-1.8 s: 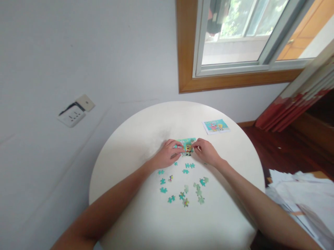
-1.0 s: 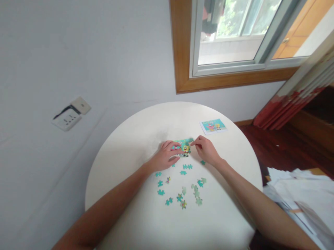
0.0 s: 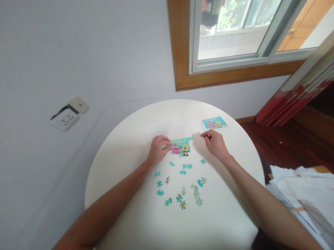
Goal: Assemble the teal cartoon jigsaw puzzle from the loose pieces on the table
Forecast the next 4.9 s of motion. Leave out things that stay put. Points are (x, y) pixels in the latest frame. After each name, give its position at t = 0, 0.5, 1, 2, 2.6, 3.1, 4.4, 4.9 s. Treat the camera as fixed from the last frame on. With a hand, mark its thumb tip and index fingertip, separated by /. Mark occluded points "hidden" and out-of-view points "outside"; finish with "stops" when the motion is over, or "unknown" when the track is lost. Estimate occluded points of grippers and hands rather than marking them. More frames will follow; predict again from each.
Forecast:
jigsaw piece with pink and yellow-green markings: (168, 180) (168, 180) (168, 180) hidden hidden (169, 172) (175, 155) (176, 156)
left hand: (172, 144)/(173, 145) (172, 145)/(171, 146) (170, 158)/(171, 160) (166, 181)/(167, 181) (167, 176)/(175, 175) (167, 175)/(169, 174) (175, 154)/(177, 152) (175, 156)/(177, 153)
right hand: (206, 137)/(200, 137) (205, 139)/(199, 139) (204, 140)/(198, 140) (203, 140)/(198, 141) (202, 140)/(197, 141) stops

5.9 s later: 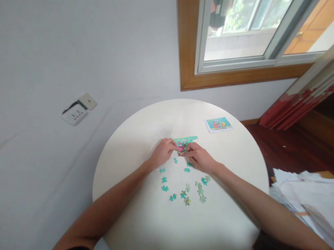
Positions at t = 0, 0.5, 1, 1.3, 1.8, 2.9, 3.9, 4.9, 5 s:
teal jigsaw piece: (173, 197) (173, 197) (173, 197) (173, 197) (173, 197) (173, 199) (187, 160) (199, 151) (199, 151)
right hand: (190, 155)/(181, 157) (186, 158)/(178, 159) (198, 145)/(190, 145) (199, 144)/(192, 144) (199, 144)/(192, 144) (174, 201)/(173, 195) (190, 161)/(187, 164) (199, 149)/(199, 151) (199, 150)/(199, 151)

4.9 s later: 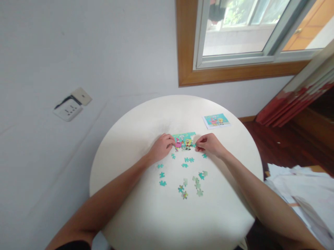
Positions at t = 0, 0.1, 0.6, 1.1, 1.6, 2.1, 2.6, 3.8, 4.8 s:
teal jigsaw piece: (197, 147) (196, 146) (196, 143) (195, 142) (196, 140) (195, 141) (194, 142) (195, 145) (203, 145)
left hand: (171, 144)/(177, 147) (171, 144)/(177, 147) (172, 144)/(178, 147) (172, 144)/(179, 147) (171, 145)/(179, 147) (172, 145)/(179, 147) (172, 145)/(179, 148) (172, 145)/(179, 147) (182, 172)/(185, 169)
right hand: (197, 145)/(197, 147) (196, 145)/(196, 147) (198, 141)/(196, 142) (198, 141)/(196, 142) (195, 134)/(198, 135) (196, 138)/(195, 136) (196, 141)/(195, 143) (198, 144)/(197, 146) (206, 143)/(205, 144)

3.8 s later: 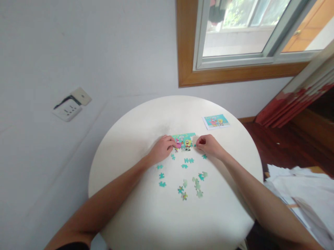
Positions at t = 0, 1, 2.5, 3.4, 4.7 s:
teal jigsaw piece: (195, 146) (203, 145) (203, 145) hidden hidden
teal and green jigsaw piece: (181, 190) (181, 190) (181, 188) (183, 148) (194, 143)
left hand: (172, 145)/(179, 148) (182, 173)/(185, 170) (180, 189)/(179, 189) (180, 146)/(182, 146) (184, 197)/(187, 193)
right hand: (198, 145)/(197, 147) (206, 144)/(205, 145) (204, 139)/(204, 142) (186, 151)/(182, 148) (195, 145)/(193, 144)

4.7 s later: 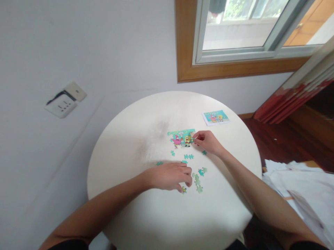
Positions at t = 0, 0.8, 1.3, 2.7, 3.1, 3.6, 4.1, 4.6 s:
yellow-green jigsaw piece: (184, 190) (186, 178) (177, 143) (180, 146) (180, 145) (181, 145) (181, 145) hidden
left hand: (183, 192)/(187, 189) (185, 177)/(185, 178) (178, 144)/(179, 144) (180, 148)/(180, 148) (180, 146)/(181, 146) (179, 144)/(183, 142) (181, 148)/(187, 142) (181, 149)/(188, 141)

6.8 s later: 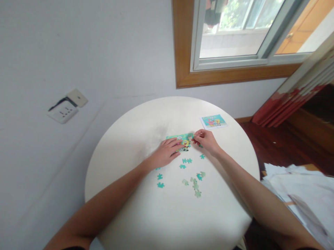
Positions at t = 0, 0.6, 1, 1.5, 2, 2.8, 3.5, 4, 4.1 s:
right hand: (194, 138)/(195, 137) (194, 140)/(194, 141) (194, 143)/(192, 145) (196, 141)/(193, 141) (197, 144)/(190, 145) (206, 136)/(200, 136) (202, 148)/(200, 148) (200, 145)/(198, 146) (200, 143)/(199, 145)

